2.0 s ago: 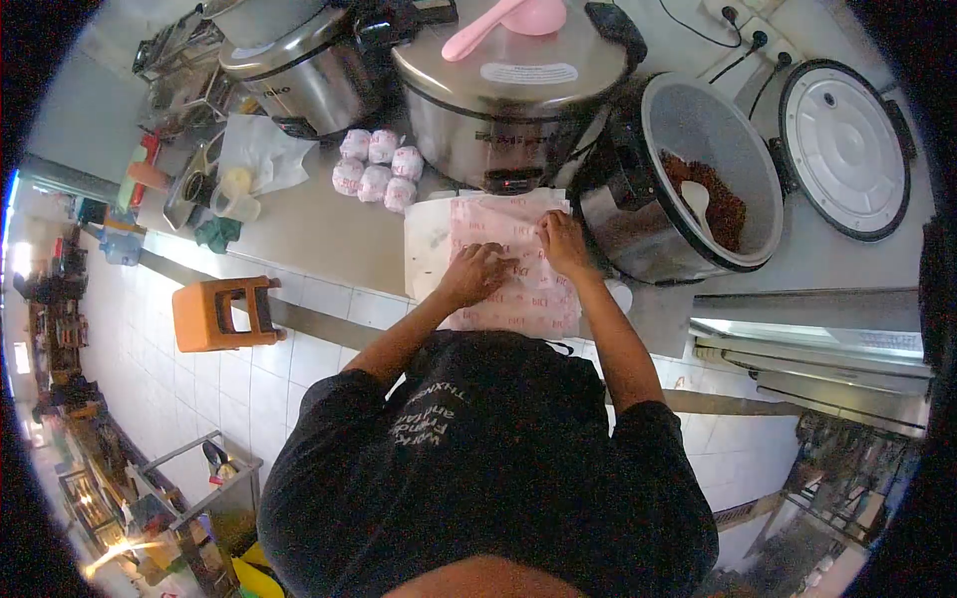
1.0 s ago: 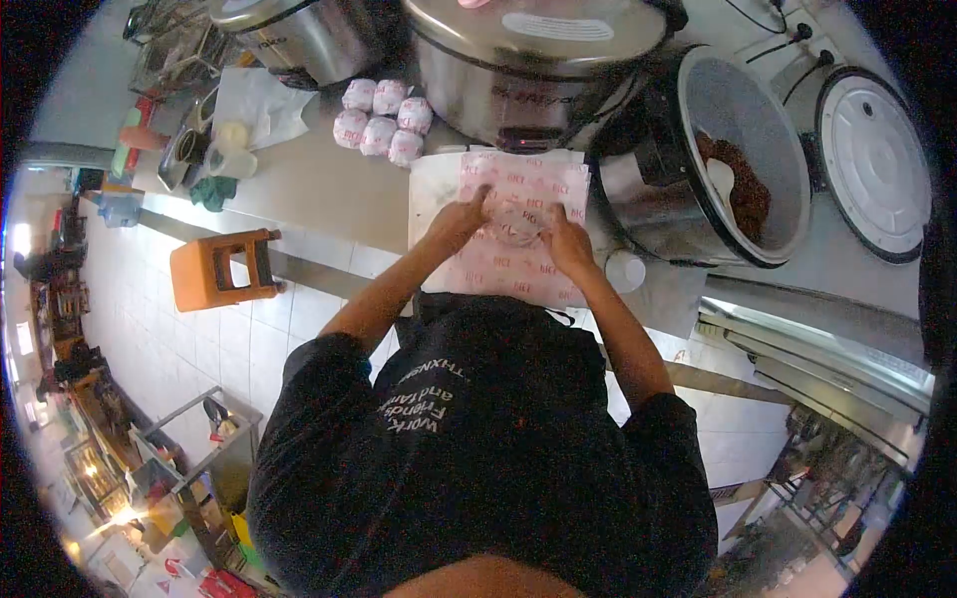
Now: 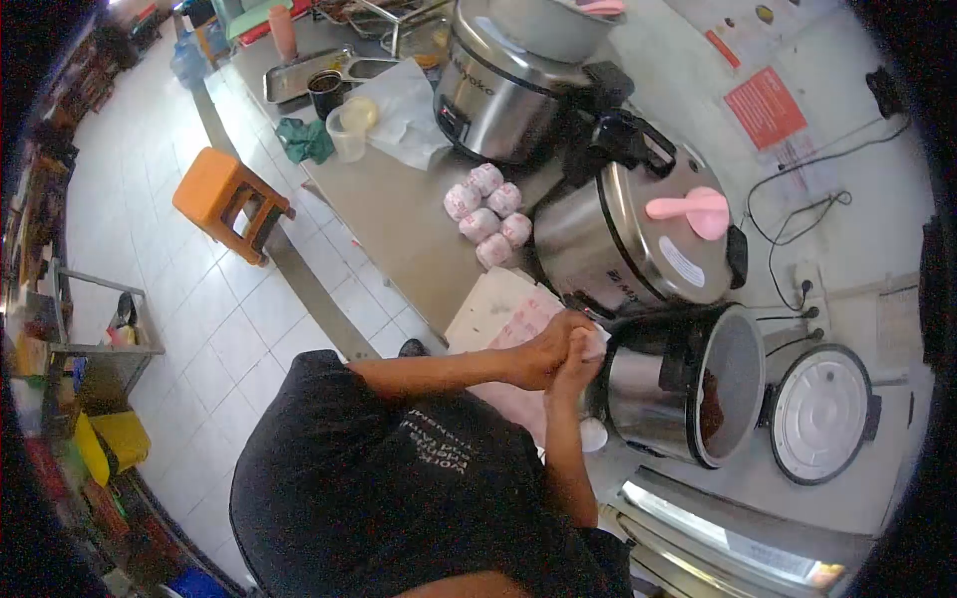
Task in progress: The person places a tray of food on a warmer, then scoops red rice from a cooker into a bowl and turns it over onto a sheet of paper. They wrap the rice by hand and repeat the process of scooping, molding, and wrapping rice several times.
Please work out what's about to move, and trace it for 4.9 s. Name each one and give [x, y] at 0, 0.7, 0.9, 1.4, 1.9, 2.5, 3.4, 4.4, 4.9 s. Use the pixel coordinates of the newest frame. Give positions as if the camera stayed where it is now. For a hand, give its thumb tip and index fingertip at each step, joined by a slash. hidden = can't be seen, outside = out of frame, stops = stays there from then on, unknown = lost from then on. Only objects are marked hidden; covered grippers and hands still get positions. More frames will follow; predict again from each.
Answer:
small white bowl: [592, 434] [592, 434] [598, 433] [615, 433] [597, 394] [608, 370] [647, 378] [748, 400] [753, 390]
white rice paddle: [697, 401] [697, 401] [697, 401] [697, 401] [700, 406] [682, 376] [667, 424] [720, 399] [729, 385]
rice portion in pink printed wrapping paper: [589, 342] [458, 191] [455, 160] [461, 167] stops
left hand: [571, 373]/[590, 334] [465, 194]/[447, 185] [461, 158]/[442, 148] [502, 283]/[505, 251] [595, 439]/[599, 391] [612, 393]/[605, 367] [660, 370]/[656, 347] [765, 381]/[760, 399] [772, 363]/[769, 382]
right hand: [576, 334]/[586, 328] [495, 314]/[542, 264] [573, 385]/[605, 373] [600, 436]/[628, 432] [724, 410]/[729, 408] [713, 385]/[714, 385] [714, 427]/[714, 430] [754, 432]/[740, 440] [758, 414]/[743, 419]

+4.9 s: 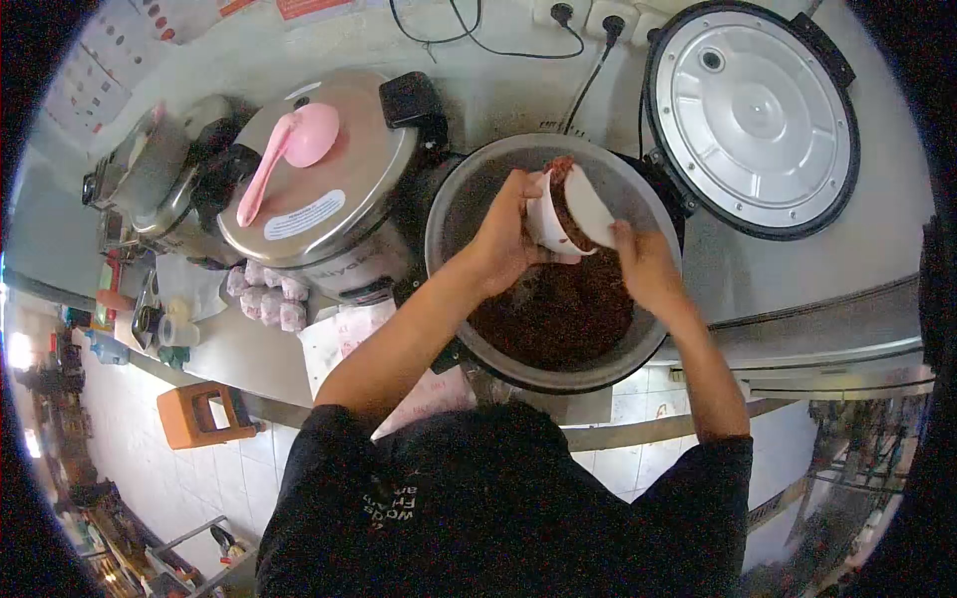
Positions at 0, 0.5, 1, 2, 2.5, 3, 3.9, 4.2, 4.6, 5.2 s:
small white bowl: [556, 211] [552, 243] [537, 196] [585, 329] [394, 357] [490, 391] stops
white rice paddle: [589, 209] [580, 216] [595, 204] [514, 264] [463, 301] stops
left hand: [515, 162]/[571, 177] [526, 176]/[562, 205] [517, 183]/[531, 163] [446, 324]/[414, 276] [356, 431]/[358, 406] [350, 418]/[356, 407] [349, 360]/[349, 355] [368, 393]/[368, 374] [377, 385]/[379, 365] [360, 371]/[367, 355]
right hand: [621, 224]/[623, 241] [624, 219]/[629, 241] [610, 234]/[608, 270] [562, 355]/[485, 319] [377, 384]/[374, 350] [450, 407]/[477, 383] [427, 378]/[436, 377] [414, 348]/[422, 333] [381, 365]/[387, 357] [407, 386]/[416, 376]

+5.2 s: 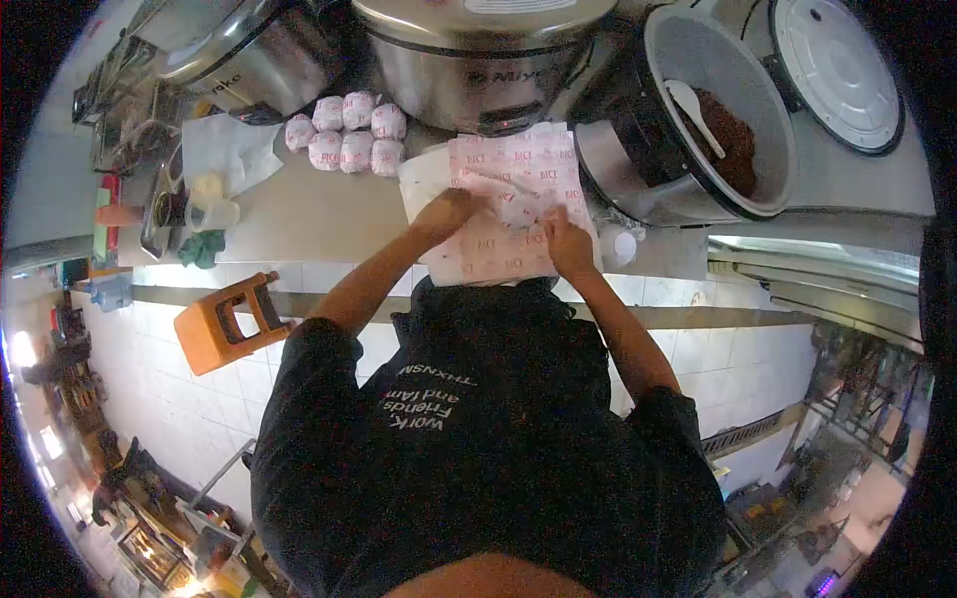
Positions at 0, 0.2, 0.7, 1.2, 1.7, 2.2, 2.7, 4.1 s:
small white bowl: [619, 245] [619, 245] [619, 245] [619, 245] hidden hidden hidden [510, 219]
rice portion in pink printed wrapping paper: [516, 209] [519, 205] [531, 218] [537, 194] [427, 225] [313, 212] [292, 171] [302, 161]
left hand: [477, 216]/[484, 199] [507, 192]/[502, 177] [513, 237]/[523, 187] [515, 234]/[517, 194] [417, 247]/[401, 191] [280, 227]/[270, 219] [303, 180]/[286, 162] [648, 259]/[586, 160]
right hand: [544, 228]/[550, 217] [542, 205]/[558, 193] [537, 207]/[543, 212] [505, 179]/[518, 174] [411, 246]/[396, 225] [305, 210]/[292, 208] [321, 208]/[296, 190] [711, 126]/[717, 128]

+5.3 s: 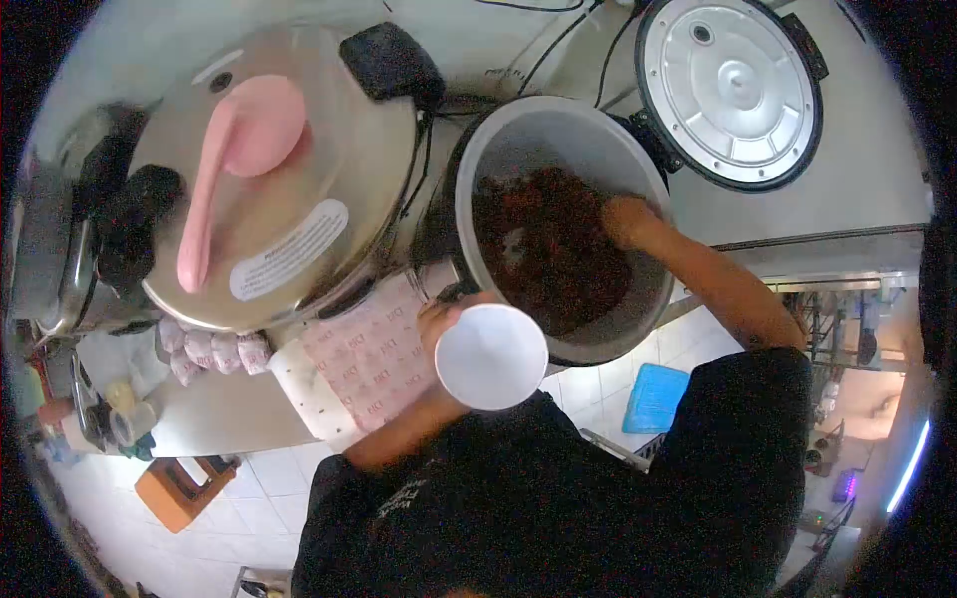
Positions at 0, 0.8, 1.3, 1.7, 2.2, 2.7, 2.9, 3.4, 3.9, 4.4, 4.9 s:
small white bowl: [490, 356] [458, 339] [460, 346] [469, 356] [470, 363] [469, 357] [468, 357] [464, 355] [506, 331] [596, 216] [604, 193]
white rice paddle: hidden [537, 263] [570, 205] [498, 229] [496, 190] [535, 263] [519, 205] [523, 274] [594, 310] [655, 208] [712, 195]
left hand: [521, 339]/[451, 295] [511, 341]/[483, 316] [506, 345]/[448, 305] [511, 339]/[428, 313] [499, 337]/[424, 318] [494, 341]/[432, 317] [493, 341]/[436, 316] [495, 341]/[432, 316] [536, 352]/[478, 291] [608, 241]/[595, 166] [606, 256]/[564, 128]
right hand: [617, 229]/[619, 229] [561, 289]/[564, 282] [591, 207]/[596, 203] [523, 228]/[527, 224] [520, 192]/[520, 189] [552, 238]/[571, 238] [532, 193]/[554, 189] [527, 272]/[549, 268] [602, 292]/[614, 291] [653, 247]/[641, 242] [717, 235]/[698, 234]

